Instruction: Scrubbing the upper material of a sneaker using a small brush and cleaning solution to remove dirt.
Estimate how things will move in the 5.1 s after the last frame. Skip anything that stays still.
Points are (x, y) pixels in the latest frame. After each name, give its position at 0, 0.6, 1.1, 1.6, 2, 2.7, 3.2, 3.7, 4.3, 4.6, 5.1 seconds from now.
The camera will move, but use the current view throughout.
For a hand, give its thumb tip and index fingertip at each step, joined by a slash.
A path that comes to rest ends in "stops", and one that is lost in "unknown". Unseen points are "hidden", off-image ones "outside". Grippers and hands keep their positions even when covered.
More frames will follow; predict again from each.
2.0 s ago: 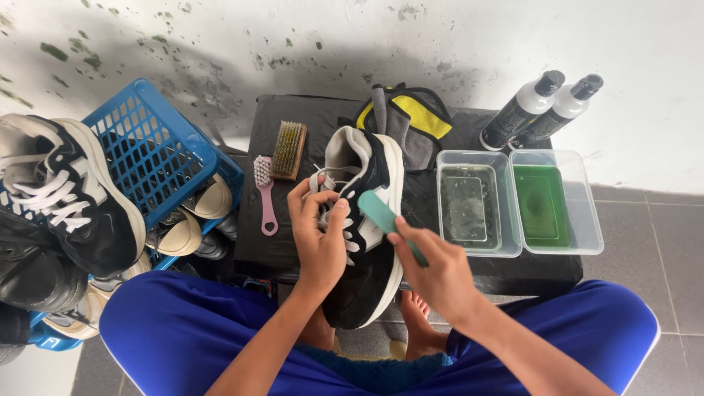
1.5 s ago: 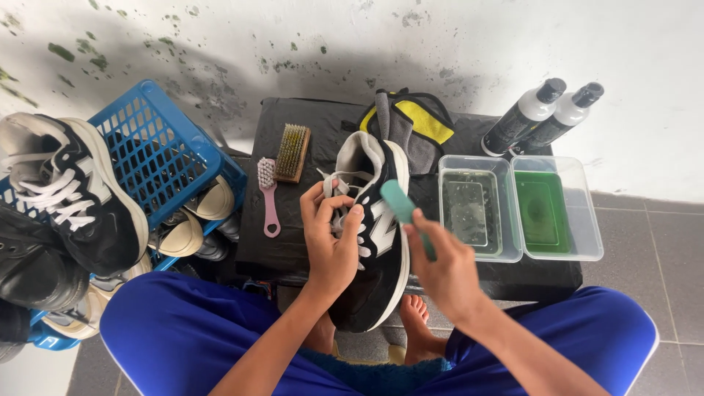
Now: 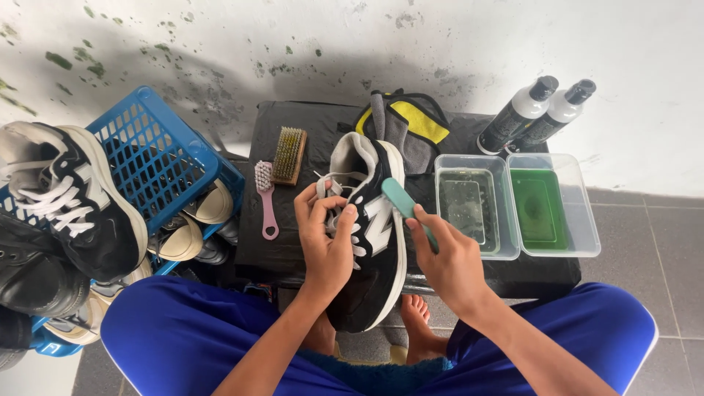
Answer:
black and white sneaker: (366, 231) (367, 231) (366, 232) (367, 232) (367, 232) (368, 232) (368, 232) (369, 235) (371, 243) (377, 246) (382, 247)
teal scrub brush: (409, 212) (401, 220) (397, 225) (399, 222) (414, 211) (411, 216) (399, 227) (418, 215) (483, 210) (494, 214) (494, 209)
left hand: (354, 204)/(349, 207) (350, 201)/(348, 204) (357, 204)/(353, 206) (351, 203)/(349, 204) (351, 201)/(349, 205) (360, 206)/(356, 208) (354, 203)/(352, 204) (363, 210)/(359, 210) (374, 218)/(366, 210) (336, 171)/(404, 167) (335, 204)/(400, 202)
right hand: (411, 219)/(411, 214) (405, 229)/(404, 224) (398, 237)/(399, 231) (403, 231)/(400, 221) (416, 217)/(415, 212) (412, 224)/(411, 221) (401, 236)/(399, 231) (419, 221)/(420, 220) (484, 217)/(490, 217) (494, 221)/(500, 218) (495, 217)/(501, 214)

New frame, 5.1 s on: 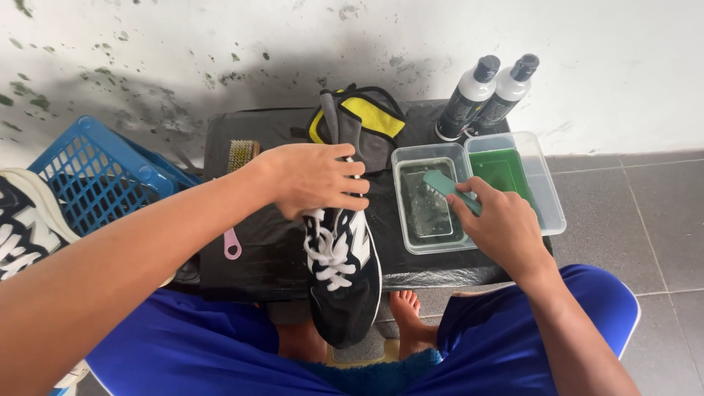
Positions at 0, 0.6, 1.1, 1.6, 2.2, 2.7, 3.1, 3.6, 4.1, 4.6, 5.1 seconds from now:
black and white sneaker: (342, 247) (299, 221) (313, 200) (310, 205) (303, 204) (299, 201) (301, 203) (301, 202) (302, 208) (301, 204) (307, 205)
teal scrub brush: (452, 191) (462, 190) (455, 188) (424, 194) (384, 183) (361, 206) (364, 203) (381, 180) (354, 210) (363, 205) (395, 171)
left hand: (294, 209)/(358, 198) (245, 251)/(241, 165) (307, 223)/(262, 189) (313, 205)/(268, 205) (299, 213)/(263, 206) (293, 210)/(262, 208) (294, 208)/(265, 217) (293, 208)/(263, 216) (295, 214)/(263, 220) (292, 207)/(260, 221) (295, 214)/(263, 221)
right hand: (453, 200)/(461, 194) (463, 199)/(473, 186) (457, 196)/(463, 183) (418, 204)/(421, 184) (386, 192)/(386, 172) (365, 216)/(363, 195) (364, 214)/(363, 193) (381, 188)/(382, 168) (353, 221)/(348, 202) (366, 216)/(361, 197) (396, 180)/(395, 161)

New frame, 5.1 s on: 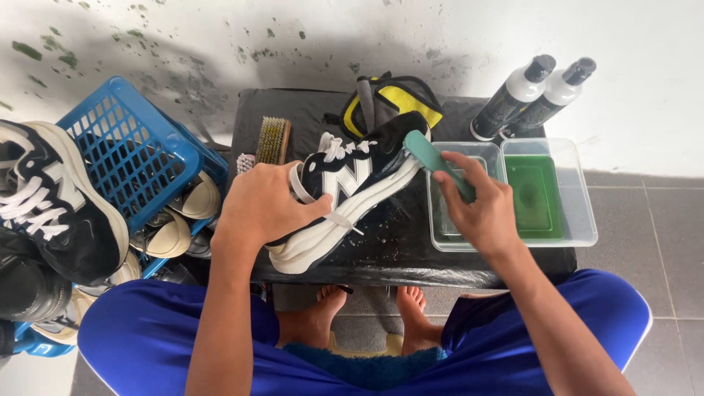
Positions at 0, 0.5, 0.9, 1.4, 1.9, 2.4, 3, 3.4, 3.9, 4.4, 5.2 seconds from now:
teal scrub brush: (438, 165) (422, 187) (429, 186) (462, 156) (425, 192) (391, 220) (420, 193) (427, 190) (405, 208) (439, 181) (437, 190)
right hand: (438, 175)/(439, 154) (419, 195)/(419, 175) (426, 197)/(427, 177) (456, 165)/(462, 145) (418, 200)/(421, 180) (397, 227)/(390, 209) (416, 203)/(421, 183) (420, 198)/(425, 179) (405, 217)/(402, 199) (434, 190)/(441, 170) (433, 198)/(438, 177)

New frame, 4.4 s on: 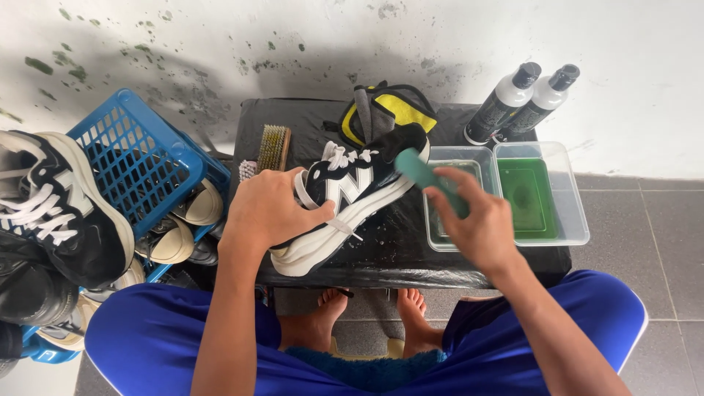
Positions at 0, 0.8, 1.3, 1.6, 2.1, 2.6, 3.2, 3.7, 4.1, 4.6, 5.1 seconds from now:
black and white sneaker: (349, 197) (349, 196) (348, 199) (346, 197) (358, 209) (345, 207) (339, 219) (330, 228) (325, 231) (321, 233) (318, 236)
teal scrub brush: (430, 181) (428, 190) (425, 197) (430, 191) (471, 199) (466, 213) (459, 192) (432, 187) (413, 197) (420, 187) (386, 197)
left hand: (333, 203)/(300, 206) (334, 203)/(301, 209) (334, 205)/(302, 208) (331, 204)/(299, 209) (355, 229)/(309, 192) (340, 233)/(302, 207) (334, 257)/(299, 220) (331, 263)/(314, 211) (333, 265)/(318, 215) (334, 267)/(313, 221) (345, 270)/(316, 229)
right hand: (425, 190)/(431, 171) (424, 198)/(428, 178) (414, 206)/(422, 185) (422, 200)/(429, 184) (469, 209)/(469, 188) (457, 215)/(463, 202) (459, 207)/(458, 181) (431, 195)/(427, 177) (414, 203)/(411, 188) (422, 195)/(427, 175) (392, 205)/(393, 183)

